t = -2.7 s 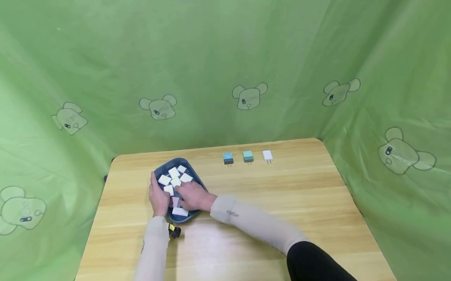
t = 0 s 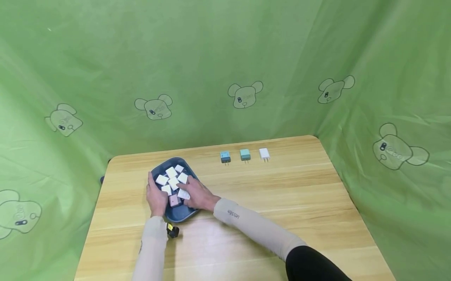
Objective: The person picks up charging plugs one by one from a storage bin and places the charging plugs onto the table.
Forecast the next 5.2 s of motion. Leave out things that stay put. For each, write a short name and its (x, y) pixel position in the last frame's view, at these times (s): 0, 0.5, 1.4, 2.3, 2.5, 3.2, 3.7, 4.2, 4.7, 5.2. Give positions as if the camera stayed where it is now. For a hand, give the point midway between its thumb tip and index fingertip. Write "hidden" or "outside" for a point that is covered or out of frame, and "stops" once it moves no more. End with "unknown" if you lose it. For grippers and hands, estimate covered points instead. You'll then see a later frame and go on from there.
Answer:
large white charging plug: (184, 194) (187, 183) (221, 158) (258, 146) (264, 145) (277, 147) (279, 149) stops
right hand: (193, 192) (197, 182) (230, 157) (268, 145) (275, 145) (288, 147) (291, 150) (291, 151) (292, 150) (291, 145)

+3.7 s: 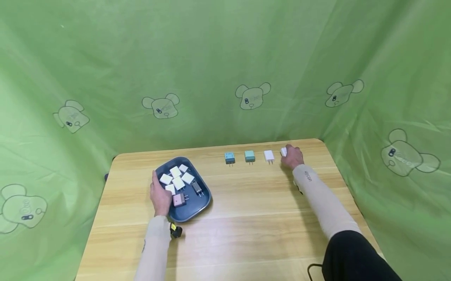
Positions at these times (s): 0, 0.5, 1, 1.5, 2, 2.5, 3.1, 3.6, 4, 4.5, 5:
right hand: (296, 152) (296, 153) (297, 153) (297, 148) (287, 138) (250, 137) (215, 160) (198, 182) (194, 193) (191, 203) (191, 204)

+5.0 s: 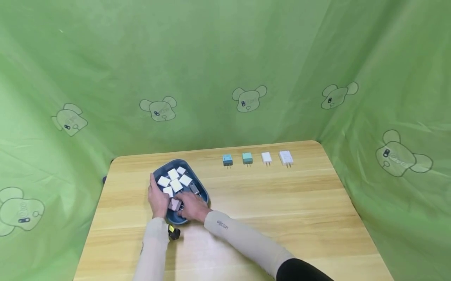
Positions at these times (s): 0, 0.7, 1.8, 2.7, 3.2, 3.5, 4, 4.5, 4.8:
pink charging plug: (175, 205) (175, 205) (179, 204) (180, 200) (182, 190) (188, 181) (205, 168) (215, 168) (221, 170)
right hand: (188, 205) (187, 203) (189, 203) (189, 200) (191, 188) (197, 179) (212, 166) (224, 167) (229, 170)

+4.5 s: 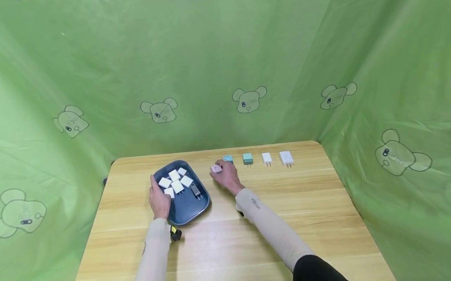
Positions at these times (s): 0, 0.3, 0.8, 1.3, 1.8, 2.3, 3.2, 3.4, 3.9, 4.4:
pink charging plug: (216, 169) (222, 170) (227, 174) (228, 176) stops
right hand: (224, 168) (230, 170) (236, 174) (237, 177) (236, 176) (240, 161) (206, 168) (201, 173) (197, 186) (200, 193)

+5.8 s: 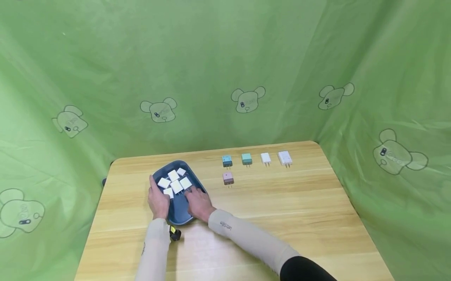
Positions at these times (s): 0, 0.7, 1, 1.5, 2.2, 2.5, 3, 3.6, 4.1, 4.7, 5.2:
black charging plug: hidden hidden hidden hidden (185, 194) (186, 195) (185, 193) (187, 192) (195, 176) (220, 161) (239, 161)
right hand: (200, 200) (199, 197) (199, 197) (197, 195) (196, 198) (196, 197) (196, 198) (196, 190) (204, 175) (227, 160) (247, 160)

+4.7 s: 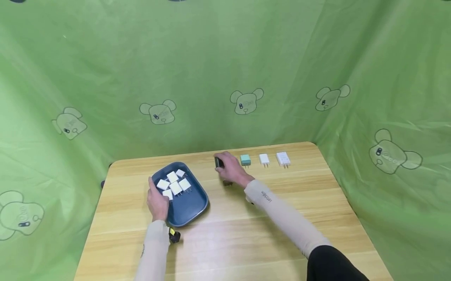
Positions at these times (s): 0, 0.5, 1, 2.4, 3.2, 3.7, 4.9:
black charging plug: (219, 162) (238, 161) (245, 168) (245, 176) stops
right hand: (226, 161) (246, 161) (255, 170) (255, 178) (238, 181) (238, 182) (211, 169)

